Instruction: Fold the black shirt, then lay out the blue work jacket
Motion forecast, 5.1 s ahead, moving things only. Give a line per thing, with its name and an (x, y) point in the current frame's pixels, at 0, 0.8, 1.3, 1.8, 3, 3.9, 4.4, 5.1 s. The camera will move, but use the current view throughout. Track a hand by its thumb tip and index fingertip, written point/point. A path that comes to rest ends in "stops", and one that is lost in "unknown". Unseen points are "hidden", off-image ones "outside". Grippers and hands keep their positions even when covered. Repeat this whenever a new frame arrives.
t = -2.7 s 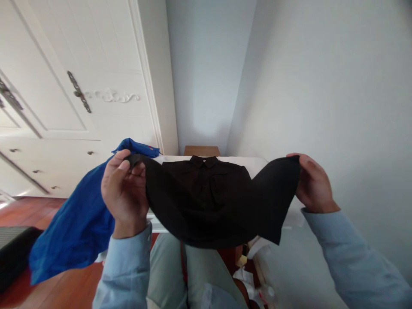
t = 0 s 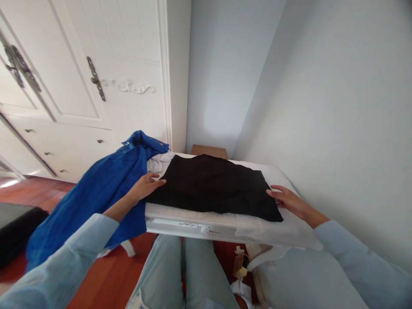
left hand: (167, 182)/(160, 178) (157, 200)/(157, 181) (151, 201)/(154, 179) (177, 183)/(174, 171) (206, 161)/(202, 160) (207, 162)/(201, 157) (207, 162)/(200, 156) unknown
right hand: (266, 193)/(268, 187) (280, 218)/(277, 191) (285, 215)/(280, 194) (270, 195)/(266, 182) (208, 161)/(206, 161) (226, 167)/(228, 161) (232, 167)/(235, 160) (231, 179)/(230, 172)

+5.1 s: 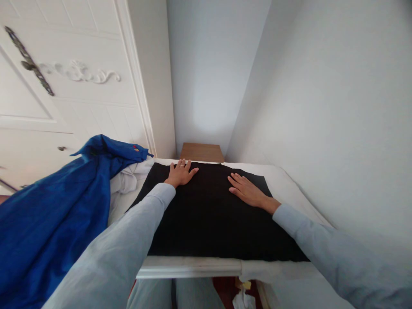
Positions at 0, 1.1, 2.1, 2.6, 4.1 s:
right hand: (229, 190)/(226, 178) (242, 188)/(241, 177) stops

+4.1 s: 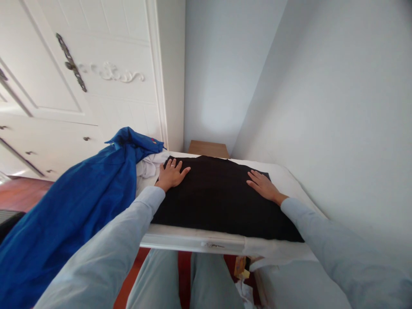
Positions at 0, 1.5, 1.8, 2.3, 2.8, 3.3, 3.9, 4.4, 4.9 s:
left hand: (188, 168)/(181, 162) (176, 159)/(177, 162) (180, 162)/(179, 168) (218, 203)/(215, 189) (220, 203)/(215, 188) (216, 199)/(212, 185) (198, 195)/(196, 183) (169, 194)/(167, 183) (201, 208)/(198, 189)
right hand: (247, 182)/(246, 173) (246, 181)/(245, 172) (247, 181)/(246, 172) (247, 181)/(246, 172) (243, 181)/(240, 171) (235, 247)/(231, 218) (275, 256)/(278, 228) (284, 244)/(273, 224) (269, 226)/(257, 206)

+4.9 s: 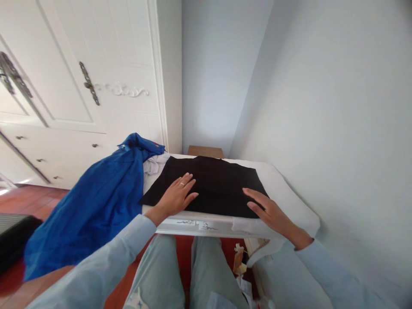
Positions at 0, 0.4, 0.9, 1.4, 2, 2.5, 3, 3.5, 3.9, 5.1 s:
black shirt: (210, 185) (210, 185) (210, 185) (210, 185) (211, 186) (212, 186) (215, 187) (219, 188) stops
left hand: (196, 194)/(194, 181) (200, 203)/(196, 185) (201, 203)/(196, 185) (200, 202)/(196, 185) (200, 202)/(196, 185) (198, 197)/(197, 187) (146, 212)/(144, 209) (159, 181)/(156, 181) (169, 179)/(165, 178) (173, 163)/(171, 164)
right hand: (248, 204)/(241, 191) (238, 189)/(234, 181) (250, 184)/(250, 178) (257, 173)/(255, 176) (248, 175)/(247, 177) (247, 169)/(246, 171) unknown

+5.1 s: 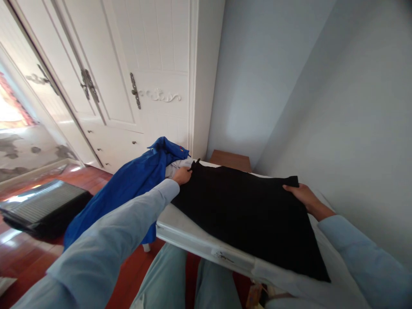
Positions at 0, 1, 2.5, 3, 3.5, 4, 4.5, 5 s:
black shirt: (243, 210) outside hidden (320, 233) (320, 233) (317, 233) (306, 241) (306, 239)
left hand: (195, 170)/(193, 172) (261, 158)/(259, 165) (276, 181)/(272, 176) (304, 294)/(285, 264) unknown

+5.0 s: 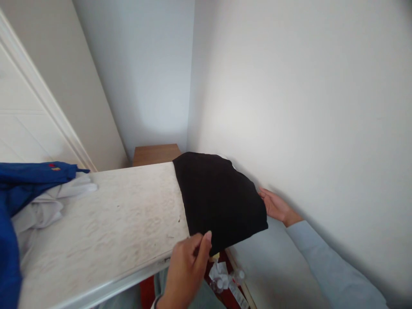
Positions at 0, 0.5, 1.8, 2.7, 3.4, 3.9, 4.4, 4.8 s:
left hand: (210, 233)/(209, 257) (213, 200)/(209, 188) (213, 201)/(210, 189) (213, 201)/(210, 189) (213, 201)/(210, 189) (214, 200)/(211, 188) (212, 195)/(208, 186) (210, 196)/(205, 186)
right hand: (257, 190)/(254, 193) (240, 170)/(233, 177) (216, 154)/(215, 159) (217, 151)/(216, 152) (204, 158)/(203, 155) (208, 153)/(210, 150) (237, 181)/(237, 173) (225, 183)/(227, 175)

